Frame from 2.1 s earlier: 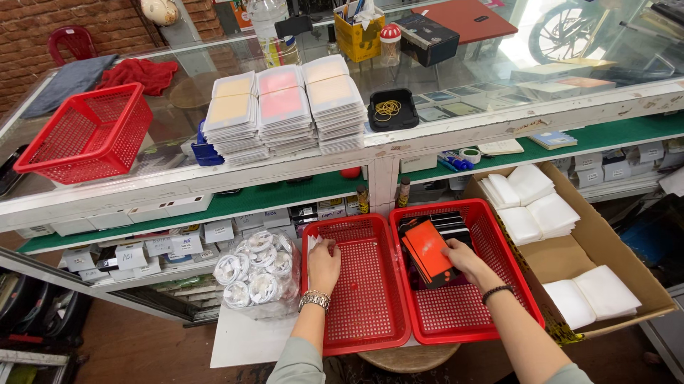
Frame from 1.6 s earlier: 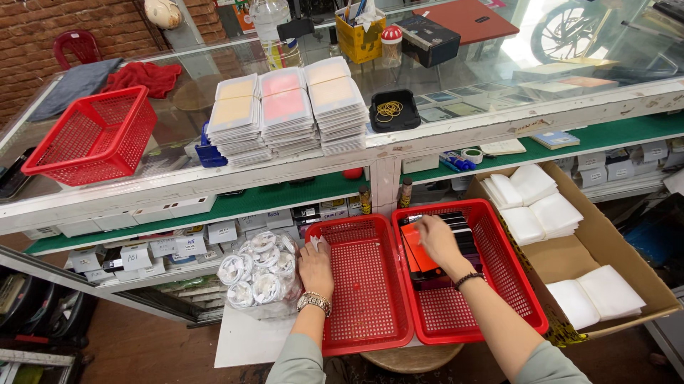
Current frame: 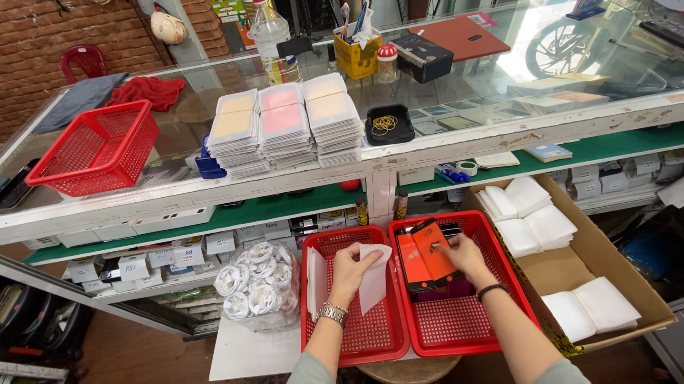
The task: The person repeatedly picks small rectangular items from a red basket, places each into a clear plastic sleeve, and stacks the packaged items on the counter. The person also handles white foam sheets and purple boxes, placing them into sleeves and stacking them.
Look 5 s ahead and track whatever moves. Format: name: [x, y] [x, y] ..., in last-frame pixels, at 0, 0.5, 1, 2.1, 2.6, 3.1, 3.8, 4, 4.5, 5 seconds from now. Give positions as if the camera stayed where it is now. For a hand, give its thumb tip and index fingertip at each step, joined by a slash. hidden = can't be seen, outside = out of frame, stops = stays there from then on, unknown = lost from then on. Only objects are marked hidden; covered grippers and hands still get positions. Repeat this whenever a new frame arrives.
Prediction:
orange-backed screen protector: [433, 249] [393, 214] [380, 243] [360, 306] [360, 306] [360, 306] [360, 306] [360, 306] hidden hidden
orange-backed screen protector: [413, 261] [413, 261] [413, 261] [424, 252] [392, 232] [407, 191] [390, 209] [385, 221] [365, 283] [364, 299]
translucent plastic sleeve: [373, 276] [379, 284] [367, 285] [360, 306] [360, 306] [360, 306] [360, 306] [360, 306] hidden hidden
translucent plastic sleeve: hidden hidden hidden hidden [366, 249] [370, 256] [371, 270] [374, 274] [365, 285] [364, 299]
left hand: [380, 253]/[378, 251] [390, 261]/[387, 260] [380, 254]/[381, 257] [315, 260]/[311, 244] [357, 233]/[359, 230] [374, 240]/[374, 237] [370, 238]/[376, 242] [373, 242]/[379, 243] [369, 245]/[362, 246] [316, 267]/[315, 243]
right hand: [432, 244]/[444, 241] [399, 221]/[398, 203] [392, 240]/[390, 213] [421, 255]/[435, 247] [393, 238]/[391, 222] [406, 200]/[406, 187] [389, 222]/[387, 208] [393, 206]/[391, 191] [402, 247]/[411, 230] [421, 261]/[438, 248]

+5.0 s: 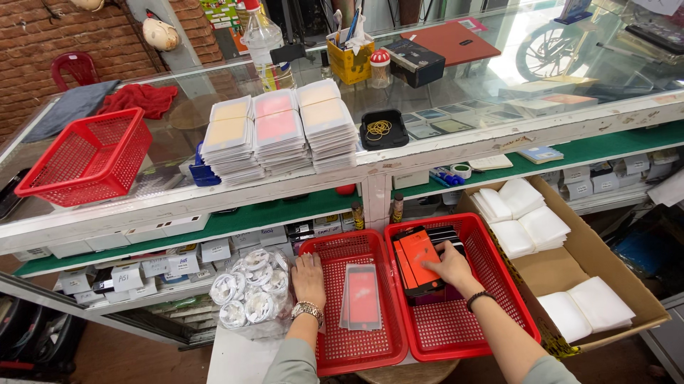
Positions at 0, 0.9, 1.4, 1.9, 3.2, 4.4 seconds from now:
orange-backed screen protector: [421, 257] [405, 197] [402, 199] [380, 220] [360, 305] [360, 305]
orange-backed screen protector: hidden [415, 264] [415, 264] [415, 264] [403, 230] [377, 225]
translucent plastic sleeve: hidden [359, 257] [366, 261] [368, 266] [360, 305] [360, 305]
translucent plastic sleeve: hidden hidden hidden hidden [353, 252] [368, 268]
left hand: [313, 272]/[311, 248] [354, 238]/[355, 238] [361, 238]/[365, 239] [362, 239]/[369, 240] [346, 240]/[345, 237] [364, 242]/[370, 242]
right hand: [418, 264]/[435, 251] [403, 207]/[403, 190] [401, 208]/[403, 193] [396, 191]/[395, 174] [408, 232]/[404, 226] [394, 196]/[395, 178]

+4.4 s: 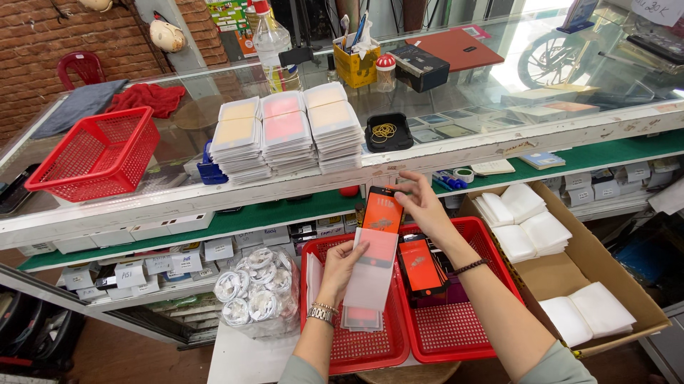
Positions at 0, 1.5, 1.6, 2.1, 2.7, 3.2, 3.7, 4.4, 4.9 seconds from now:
orange-backed screen protector: [381, 226] [370, 314] [370, 314] [370, 314] hidden hidden hidden hidden hidden
orange-backed screen protector: [420, 265] [415, 196] [414, 188] [399, 205] [377, 277] [372, 295] stops
orange-backed screen protector: hidden [418, 269] [418, 269] [418, 269] [418, 269] [418, 269] [438, 244] [416, 187] [394, 196]
translucent plastic sleeve: [371, 269] [370, 315] [370, 315] [370, 315] hidden hidden hidden hidden hidden
translucent plastic sleeve: hidden [368, 266] [373, 267] [373, 260] [379, 276] [372, 295] stops
left hand: [366, 244]/[372, 243] [360, 244]/[361, 241] [368, 245]/[372, 245] [367, 246]/[371, 246] [371, 244]/[376, 245] [326, 267]/[319, 247] [317, 254]/[316, 251] [370, 246]/[372, 244] [383, 257]/[383, 251]
right hand: [397, 198]/[398, 181] [416, 208]/[418, 190] [412, 202]/[413, 188] [399, 216]/[399, 201] [384, 243]/[375, 234] [409, 274]/[430, 246] [434, 241]/[439, 236] [413, 199]/[420, 179] [393, 204]/[394, 185]

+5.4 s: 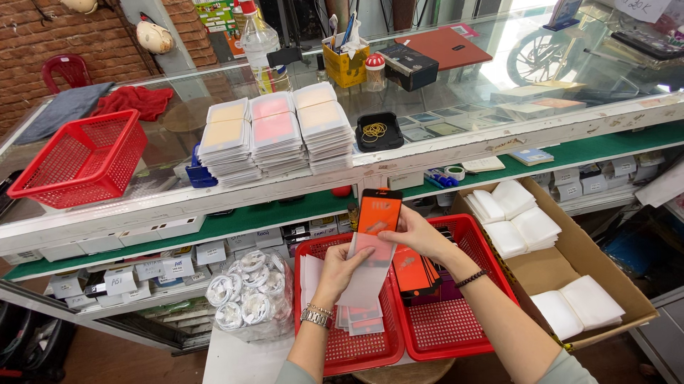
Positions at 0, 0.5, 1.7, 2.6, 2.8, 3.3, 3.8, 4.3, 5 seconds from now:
orange-backed screen protector: [376, 227] [368, 276] [364, 319] [364, 319] hidden hidden hidden hidden hidden
orange-backed screen protector: [410, 269] [410, 269] [391, 232] [375, 236] [370, 281] [346, 289] [346, 289] hidden hidden
orange-backed screen protector: hidden hidden [414, 269] [414, 269] [414, 269] [414, 269] [420, 247] [401, 210] [393, 209]
translucent plastic sleeve: [366, 271] [368, 277] [364, 319] [364, 319] hidden hidden hidden hidden hidden
translucent plastic sleeve: hidden hidden [363, 270] [370, 276] [370, 282] [346, 289] [346, 289] hidden hidden
translucent plastic sleeve: hidden hidden hidden hidden hidden hidden [333, 258] [359, 269] [370, 270]
left hand: [371, 250]/[373, 252] [369, 247]/[369, 251] [355, 242]/[359, 240] [364, 252]/[370, 251] [362, 251]/[366, 250] [308, 274]/[307, 242] [329, 250]/[323, 243] [363, 248]/[365, 247] [374, 253]/[377, 256]
right hand: [381, 235]/[377, 209] [394, 241]/[395, 225] [394, 229]/[396, 219] [391, 210]/[392, 187] [386, 236]/[385, 236] [404, 277]/[423, 248] [419, 247]/[420, 244] [401, 218]/[401, 203] [395, 217]/[395, 204]

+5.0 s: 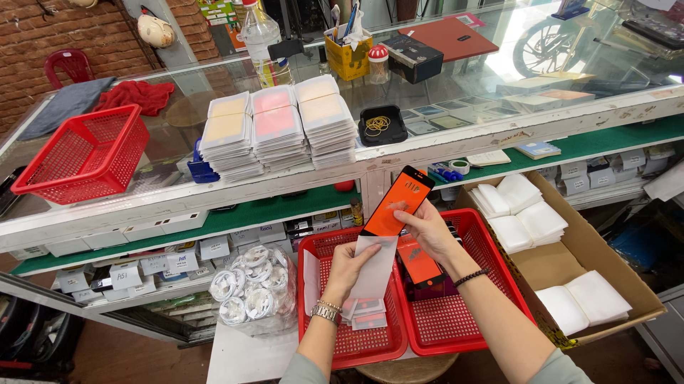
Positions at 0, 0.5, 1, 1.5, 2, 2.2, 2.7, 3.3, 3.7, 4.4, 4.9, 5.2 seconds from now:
orange-backed screen protector: [397, 205] [384, 257] [371, 293] [371, 293] [371, 293] [371, 293] [371, 293] hidden hidden hidden hidden hidden
orange-backed screen protector: [419, 261] [419, 261] [419, 261] [425, 255] [444, 190] [425, 190] [392, 214] [358, 293] [357, 298] stops
translucent plastic sleeve: [373, 267] [383, 271] [371, 293] [371, 293] [371, 293] [371, 293] [371, 293] hidden hidden hidden hidden hidden
translucent plastic sleeve: hidden hidden hidden [322, 250] [381, 251] [386, 254] [380, 261] [358, 293] [357, 298] stops
bundle of white sleeves: [527, 226] [527, 226] [527, 226] [527, 226] [527, 226] [527, 226] [527, 226] [527, 226] [527, 226] [522, 224] [511, 187] [445, 204]
left hand: [378, 247]/[380, 250] [381, 244]/[385, 246] [323, 262]/[319, 239] [325, 247]/[321, 235] [378, 243]/[380, 242] [383, 248]/[384, 248] [372, 247]/[378, 247] [364, 263]/[341, 249] [453, 234]/[451, 219] [504, 270]/[506, 248] [464, 222]/[462, 217] [438, 210]/[429, 204]
right hand: [398, 212]/[399, 199] [393, 221]/[384, 212] [406, 276]/[426, 243] [419, 267]/[436, 238] [438, 207]/[442, 188] [418, 204]/[419, 187] [410, 194]/[410, 174] [386, 244]/[386, 229] [455, 205]/[466, 195] [514, 219]/[515, 230] [518, 196]/[521, 185] [451, 205]/[462, 186]

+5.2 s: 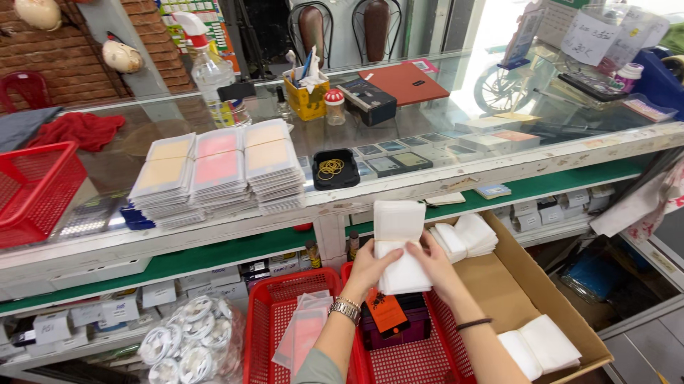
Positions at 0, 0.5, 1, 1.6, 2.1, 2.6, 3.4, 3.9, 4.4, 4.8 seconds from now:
orange-backed screen protector: [385, 309] [385, 309] [385, 309] [385, 309] [385, 309] [385, 309] [385, 309] [385, 309] [380, 302] [391, 287]
bundle of white sleeves: [401, 246] [370, 277] [355, 301] [361, 309] [326, 276] [308, 301] [275, 310] [295, 319] [294, 333] [293, 329]
left hand: [398, 250]/[390, 242] [370, 282]/[358, 260] [355, 312]/[348, 262] [357, 317]/[358, 295] [323, 288]/[330, 264] [306, 284]/[314, 276] [278, 295]/[254, 281] [294, 301]/[282, 292] [291, 323]/[267, 296] [289, 304]/[279, 294]
right hand: [410, 244]/[421, 224] [370, 280]/[374, 277] [384, 233]/[376, 241] [379, 245]/[373, 254] [379, 258]/[376, 260] [355, 271]/[354, 276] [302, 355]/[293, 331] [318, 332]/[308, 316] [377, 301]/[402, 280] [395, 269]/[396, 260]

